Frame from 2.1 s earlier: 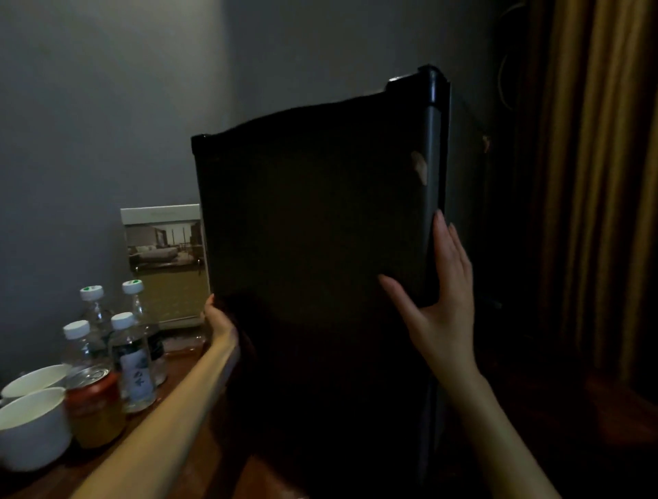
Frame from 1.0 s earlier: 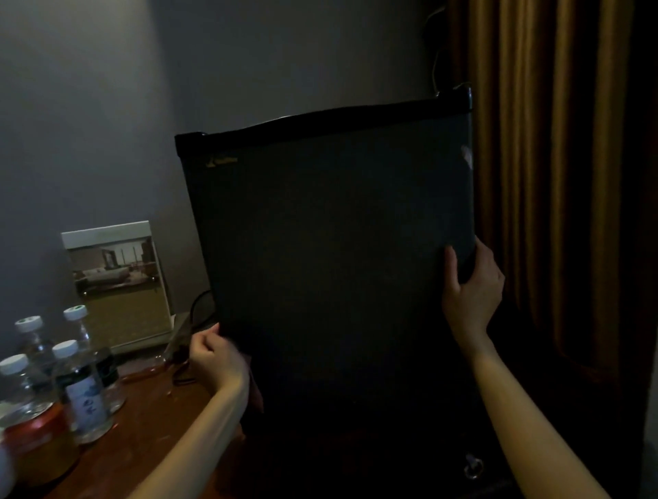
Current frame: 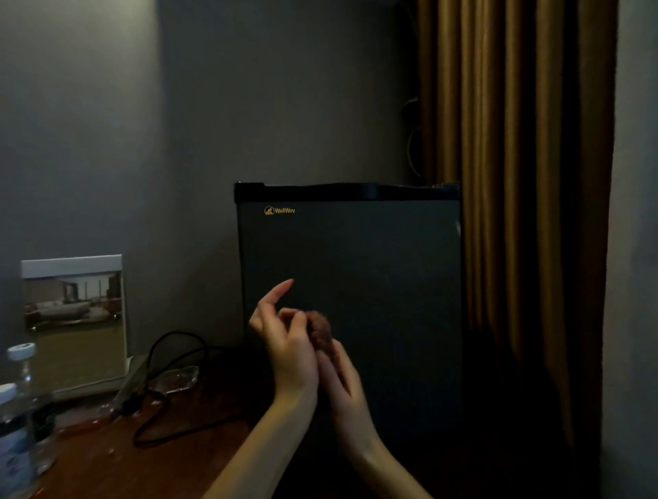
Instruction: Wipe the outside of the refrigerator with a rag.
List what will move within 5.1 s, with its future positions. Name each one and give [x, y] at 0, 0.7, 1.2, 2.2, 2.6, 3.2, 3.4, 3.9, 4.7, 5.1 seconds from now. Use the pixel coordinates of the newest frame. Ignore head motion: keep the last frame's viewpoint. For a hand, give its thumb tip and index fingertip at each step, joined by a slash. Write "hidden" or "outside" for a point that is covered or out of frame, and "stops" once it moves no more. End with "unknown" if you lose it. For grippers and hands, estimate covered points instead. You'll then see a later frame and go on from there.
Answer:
black mini refrigerator: [355, 319] [355, 319] [355, 319] [355, 319] [355, 319] [352, 314] [365, 309] [356, 305] [349, 306] [349, 306]
brown rag: [319, 334] [349, 321] [273, 189] [272, 184] [325, 212] [457, 348] [459, 335] [466, 328] [375, 291] [321, 272]
left hand: [299, 310]/[296, 282] [266, 279]/[237, 266] [288, 366]/[249, 349] [300, 370]/[250, 374] [287, 370]/[251, 366] [290, 373]/[258, 364] [322, 378]/[278, 361] [406, 406]/[337, 370] [378, 291]/[347, 279] [338, 272]/[294, 254]
right hand: [309, 355]/[305, 335] [324, 335]/[340, 297] [219, 205]/[248, 170] [224, 194]/[240, 164] [299, 225]/[303, 194] [443, 330]/[465, 325] [451, 321]/[470, 317] [455, 319]/[470, 323] [372, 287]/[352, 290] [390, 227]/[362, 230]

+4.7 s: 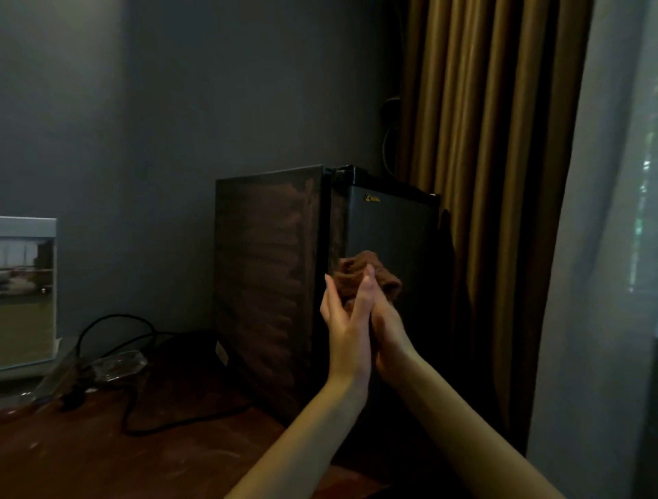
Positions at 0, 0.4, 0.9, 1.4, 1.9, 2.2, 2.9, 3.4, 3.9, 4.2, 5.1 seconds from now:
black mini refrigerator: [319, 303] [319, 303] [319, 303] [319, 303] [319, 303] [319, 303] [319, 303] [319, 303] [319, 303] [319, 303] [328, 279]
brown rag: [365, 278] [311, 254] [320, 196] [340, 212] [340, 190] [339, 237] [338, 322] [335, 286] [317, 426] [342, 455] [356, 442]
left hand: [374, 277]/[334, 264] [331, 256]/[284, 233] [331, 208]/[304, 176] [345, 234]/[337, 199] [348, 201]/[330, 173] [356, 252]/[335, 220] [350, 340]/[329, 298] [346, 307]/[323, 272] [332, 460]/[314, 424] [328, 473]/[340, 459] [330, 465]/[320, 426]
right hand: [364, 273]/[339, 276] [386, 214]/[356, 215] [372, 178]/[358, 179] [372, 176]/[357, 178] [370, 177]/[357, 178] [372, 178]/[359, 179] [363, 226]/[372, 199] [362, 262]/[370, 234] [338, 379]/[353, 336] [332, 463]/[337, 441] [346, 445]/[358, 424]

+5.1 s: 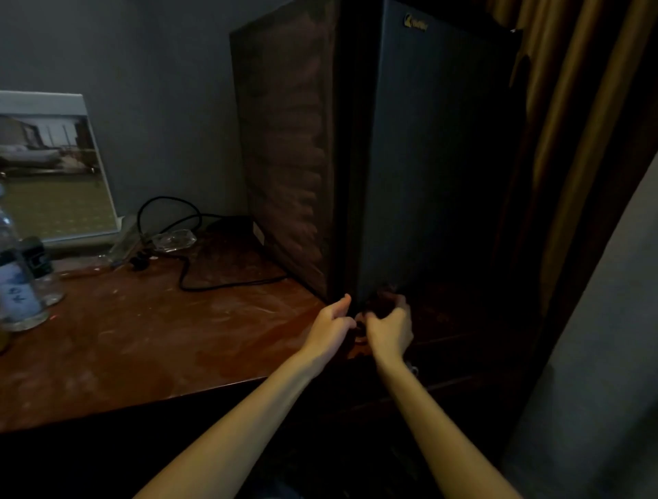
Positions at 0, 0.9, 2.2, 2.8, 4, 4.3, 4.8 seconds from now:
brown rag: [378, 312] [289, 237] [290, 159] outside [331, 52] outside outside
left hand: [351, 326]/[345, 296] [280, 245]/[300, 234] [307, 160]/[303, 152] outside [353, 59]/[324, 33] outside outside
right hand: [369, 313]/[382, 297] [296, 261]/[285, 224] [367, 46]/outside outside outside outside outside

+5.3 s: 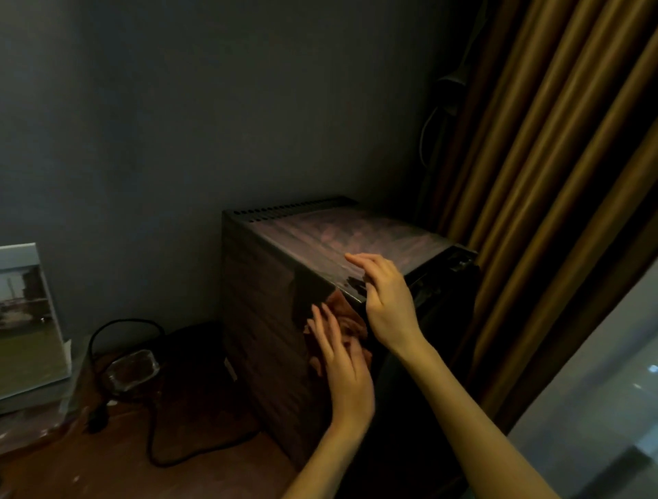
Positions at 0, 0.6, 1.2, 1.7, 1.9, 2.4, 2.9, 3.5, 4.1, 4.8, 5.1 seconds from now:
brown rag: [339, 329] [288, 276] [268, 248] [280, 267] [258, 232] [259, 258] [236, 223] [251, 236] [269, 271] [287, 317] [280, 327]
left hand: [349, 331]/[325, 305] [293, 284]/[274, 271] [274, 254]/[262, 231] [303, 274]/[297, 236] [262, 233]/[261, 212] [265, 269]/[251, 248] [233, 222]/[227, 217] [258, 226]/[247, 210] [282, 273]/[281, 253] [290, 330]/[285, 312] [284, 351]/[266, 311]
right hand: [367, 281]/[349, 254] [362, 282]/[361, 273] [362, 286]/[364, 276] [324, 272]/[326, 261] [325, 274]/[327, 263] [320, 281]/[318, 266] [321, 280]/[318, 268] [319, 282]/[317, 267] [316, 285]/[314, 266] [317, 311]/[311, 269] [271, 368]/[253, 324]

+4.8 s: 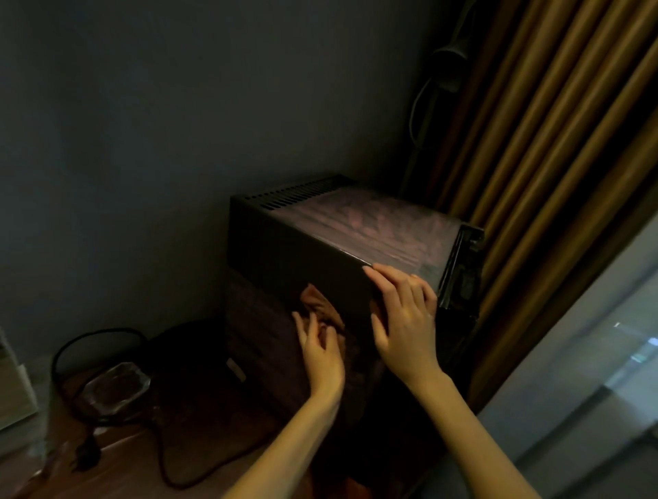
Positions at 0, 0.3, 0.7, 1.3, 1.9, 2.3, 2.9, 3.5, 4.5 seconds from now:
brown rag: [321, 314] [333, 329] [345, 276] [315, 300] [328, 307] [359, 391] [344, 388] [357, 396] [325, 446]
left hand: [327, 328]/[316, 308] [334, 352]/[304, 311] [339, 352]/[314, 318] [398, 423]/[361, 394] [398, 449]/[334, 411] [384, 461]/[337, 426] [345, 468]/[311, 440] [347, 477]/[324, 451] [333, 464]/[333, 455]
right hand: [373, 308]/[371, 264] [339, 376]/[313, 331] [365, 296]/[334, 275] [325, 324]/[294, 301] [333, 334]/[312, 305] [380, 418]/[347, 392] [367, 418]/[337, 392] [368, 430]/[350, 405] [340, 462]/[321, 429]

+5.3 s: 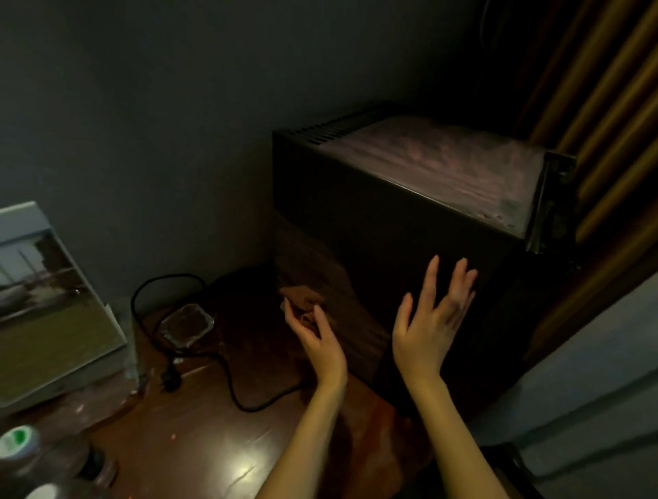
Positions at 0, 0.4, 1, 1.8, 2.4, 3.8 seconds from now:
brown rag: [302, 306] [285, 244] [318, 260] [273, 204] [343, 247] [369, 314]
left hand: [314, 308]/[287, 298] [295, 245]/[270, 235] [329, 264]/[304, 243] [285, 207]/[263, 193] [366, 259]/[340, 232] [381, 310]/[355, 308]
right hand: [416, 293]/[443, 260] [414, 281]/[438, 256] [411, 284]/[432, 258] [410, 287]/[429, 259] [409, 296]/[426, 260] [458, 358]/[475, 321]

